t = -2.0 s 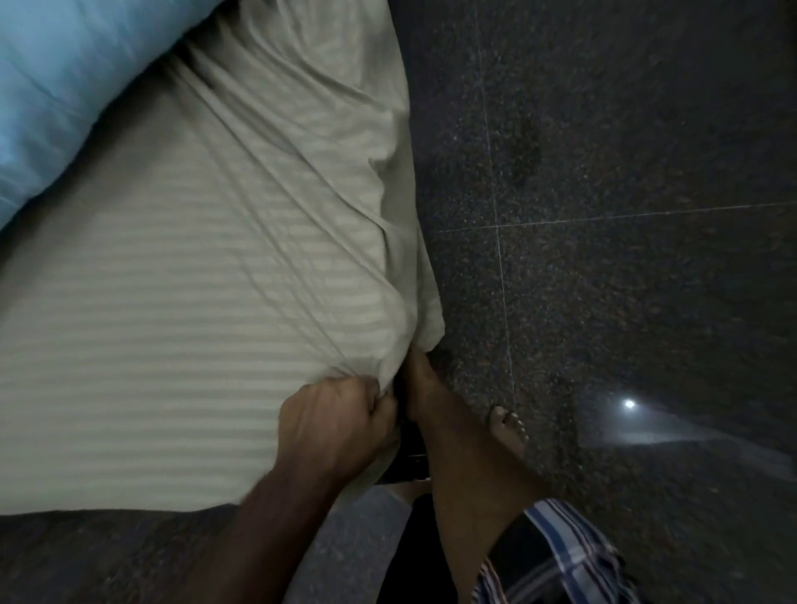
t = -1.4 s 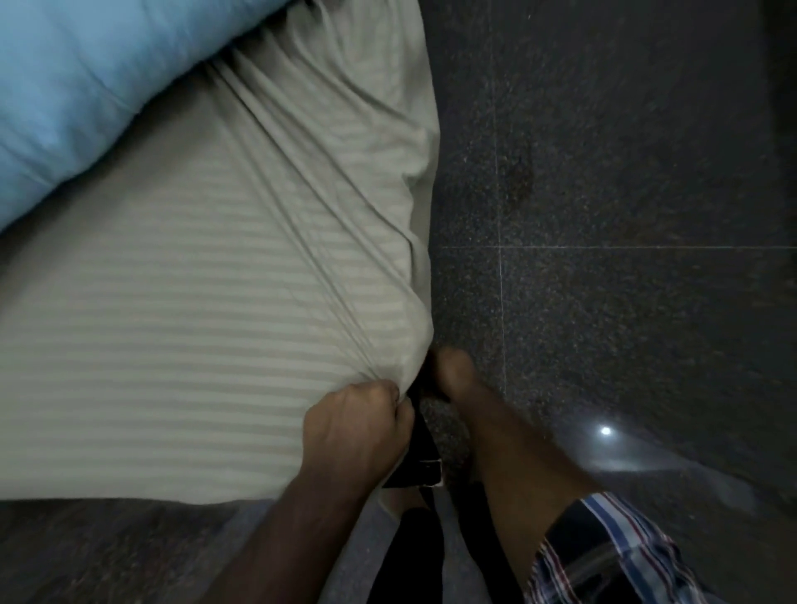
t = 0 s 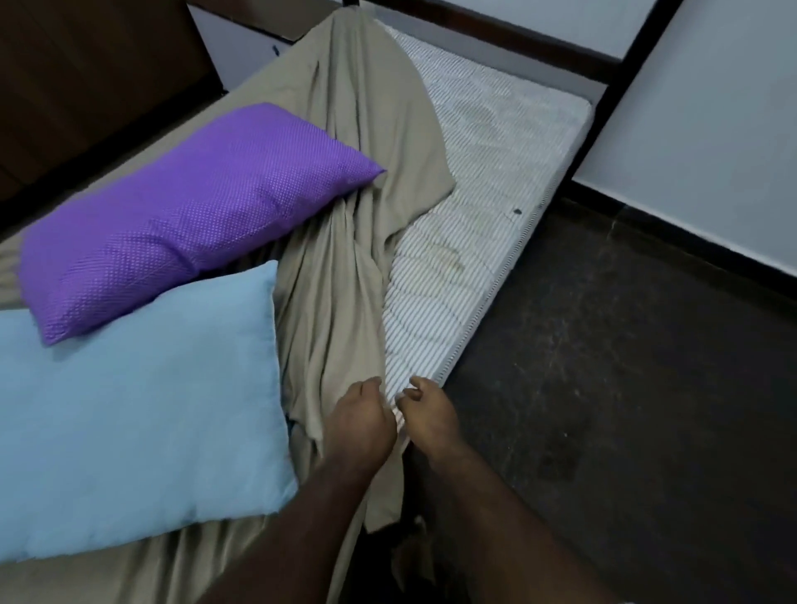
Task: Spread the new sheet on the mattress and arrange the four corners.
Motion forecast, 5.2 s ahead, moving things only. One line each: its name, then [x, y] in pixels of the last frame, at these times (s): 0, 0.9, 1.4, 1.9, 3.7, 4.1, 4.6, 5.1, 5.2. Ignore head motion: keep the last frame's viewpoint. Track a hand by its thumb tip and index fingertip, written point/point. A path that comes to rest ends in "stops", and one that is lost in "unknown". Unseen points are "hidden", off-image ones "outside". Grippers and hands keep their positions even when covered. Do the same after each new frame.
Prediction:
beige striped bed sheet: [330, 286] [412, 178] [468, 148] [542, 110] [482, 123] [470, 131] [506, 73] [518, 65] [516, 69]
left hand: [383, 403]/[375, 388] [505, 189]/[493, 183] [584, 136]/[588, 138] [721, 64]/[688, 88] [571, 159]/[582, 160] [566, 167]/[576, 169] [603, 98]/[594, 97] [593, 96]/[582, 93] [583, 98]/[576, 96]
right hand: [398, 400]/[401, 388] [554, 112]/[537, 115] [558, 114]/[543, 124] [679, 53]/[678, 62] [596, 126]/[588, 126] [581, 129]/[580, 137] [601, 113]/[597, 113] [601, 127]/[604, 127] [594, 131]/[596, 136]

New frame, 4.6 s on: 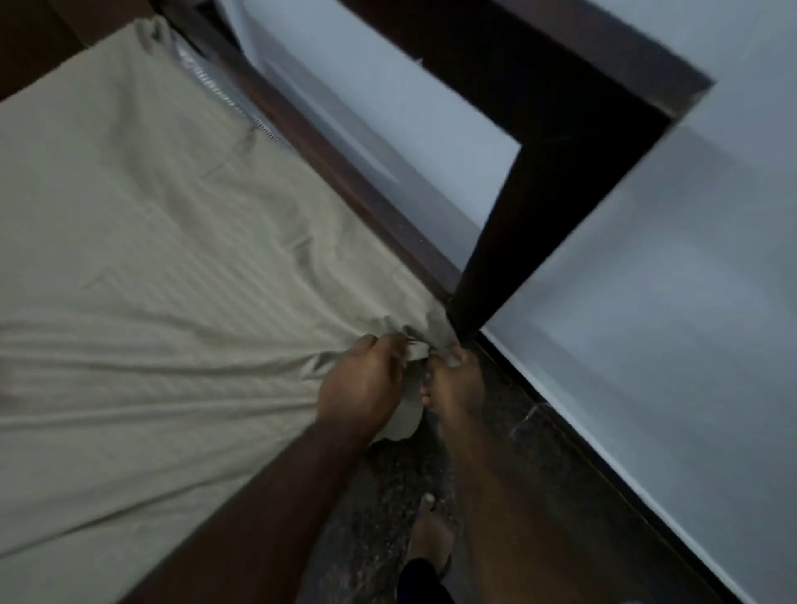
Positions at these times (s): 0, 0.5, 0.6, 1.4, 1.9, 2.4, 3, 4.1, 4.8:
beige striped bed sheet: [162, 299] [243, 258] [255, 255] [284, 283] [300, 285] [317, 284] [290, 276] [96, 273] [23, 421]
left hand: [400, 360]/[402, 339] [422, 322]/[427, 292] [418, 307]/[422, 289] [431, 368]/[407, 366] [411, 363]/[384, 364] [403, 369]/[382, 364] [415, 364]/[390, 365] [273, 392]/[271, 392] [108, 602]/outside
right hand: [433, 354]/[438, 341] [448, 361]/[467, 351] [431, 366]/[454, 356] [468, 389]/[470, 381] [426, 364]/[419, 361] [435, 339]/[404, 339] [437, 340]/[419, 335] [346, 363]/[371, 329] [282, 483]/[280, 482]

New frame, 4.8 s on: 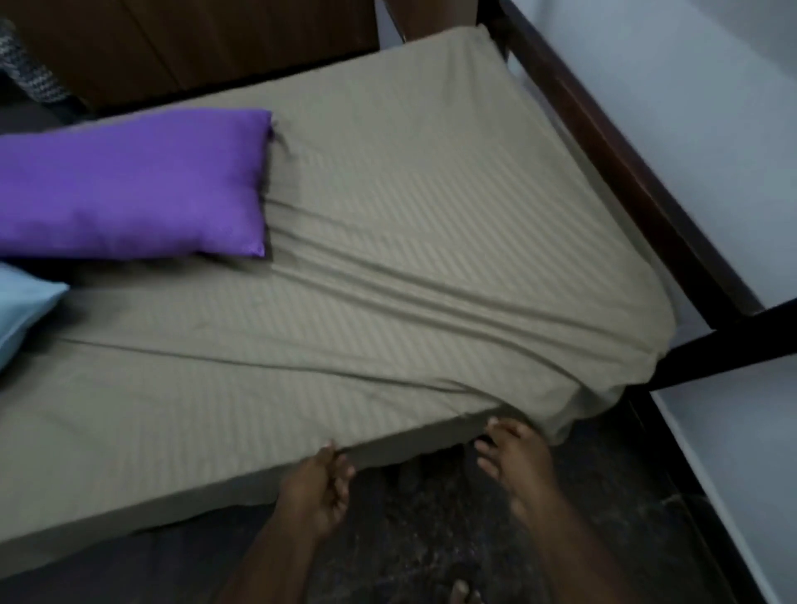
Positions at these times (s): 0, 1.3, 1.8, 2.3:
beige striped bed sheet: [336, 280] [359, 336] [402, 355] [413, 323]
left hand: [334, 442]/[344, 450] [357, 479]/[364, 482] [373, 429]/[383, 444] [372, 425]/[383, 442]
right hand: [489, 423]/[487, 421] [476, 436]/[457, 430] unknown

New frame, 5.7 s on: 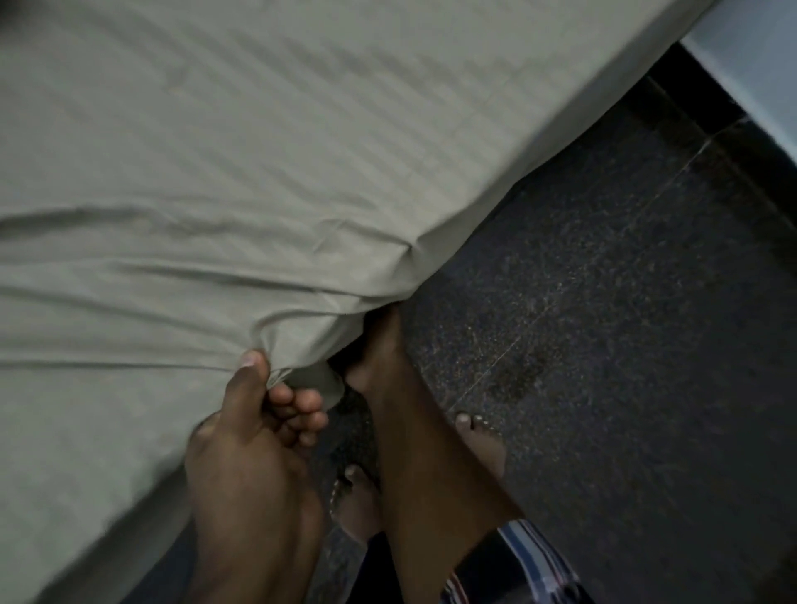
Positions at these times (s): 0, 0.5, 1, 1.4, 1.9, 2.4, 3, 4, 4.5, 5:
beige striped bed sheet: [249, 187] [176, 200] [130, 261] [119, 251] [74, 307] [15, 374] [72, 367] [74, 390] outside [2, 478]
left hand: [246, 351]/[272, 393] [161, 420]/[216, 448] [79, 510]/[61, 573] [96, 502]/[82, 559] outside outside outside outside outside outside

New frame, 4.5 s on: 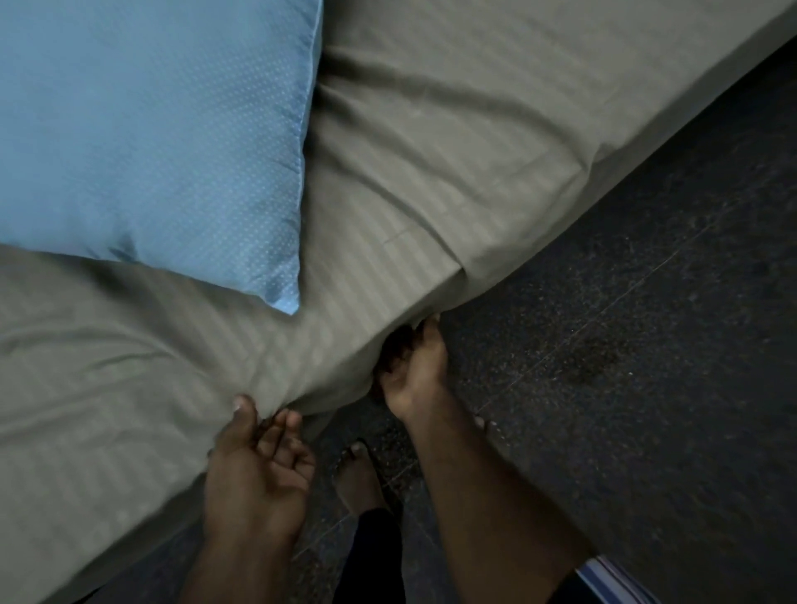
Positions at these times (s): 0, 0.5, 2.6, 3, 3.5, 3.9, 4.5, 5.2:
beige striped bed sheet: [374, 212] [353, 228] [335, 264] [338, 254] [400, 177] [389, 182] [164, 351] [1, 428]
left hand: [249, 393]/[269, 408] [244, 405]/[255, 433] [241, 410]/[253, 436] [234, 406]/[246, 429] [391, 263]/[436, 290] [401, 286]/[418, 309] [374, 350]/[416, 375] [20, 583]/[45, 588]
right hand: [429, 310]/[393, 312] [405, 311]/[375, 303] unknown

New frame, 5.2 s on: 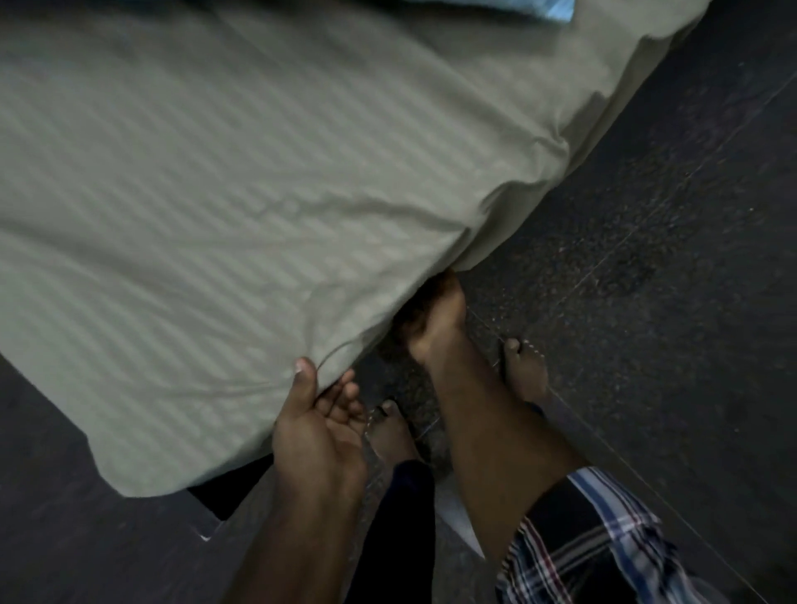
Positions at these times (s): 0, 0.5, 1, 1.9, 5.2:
beige striped bed sheet: [274, 199] [265, 210] [296, 192] [374, 142] [231, 263]
left hand: [308, 357]/[330, 360] [297, 369]/[317, 388] [398, 231]/[452, 254] [486, 175]/[531, 207] [234, 460]/[254, 460]
right hand: [441, 265]/[411, 258] [414, 278]/[396, 299] [508, 239]/[477, 240] [585, 171]/[541, 182] [337, 397]/[323, 391]

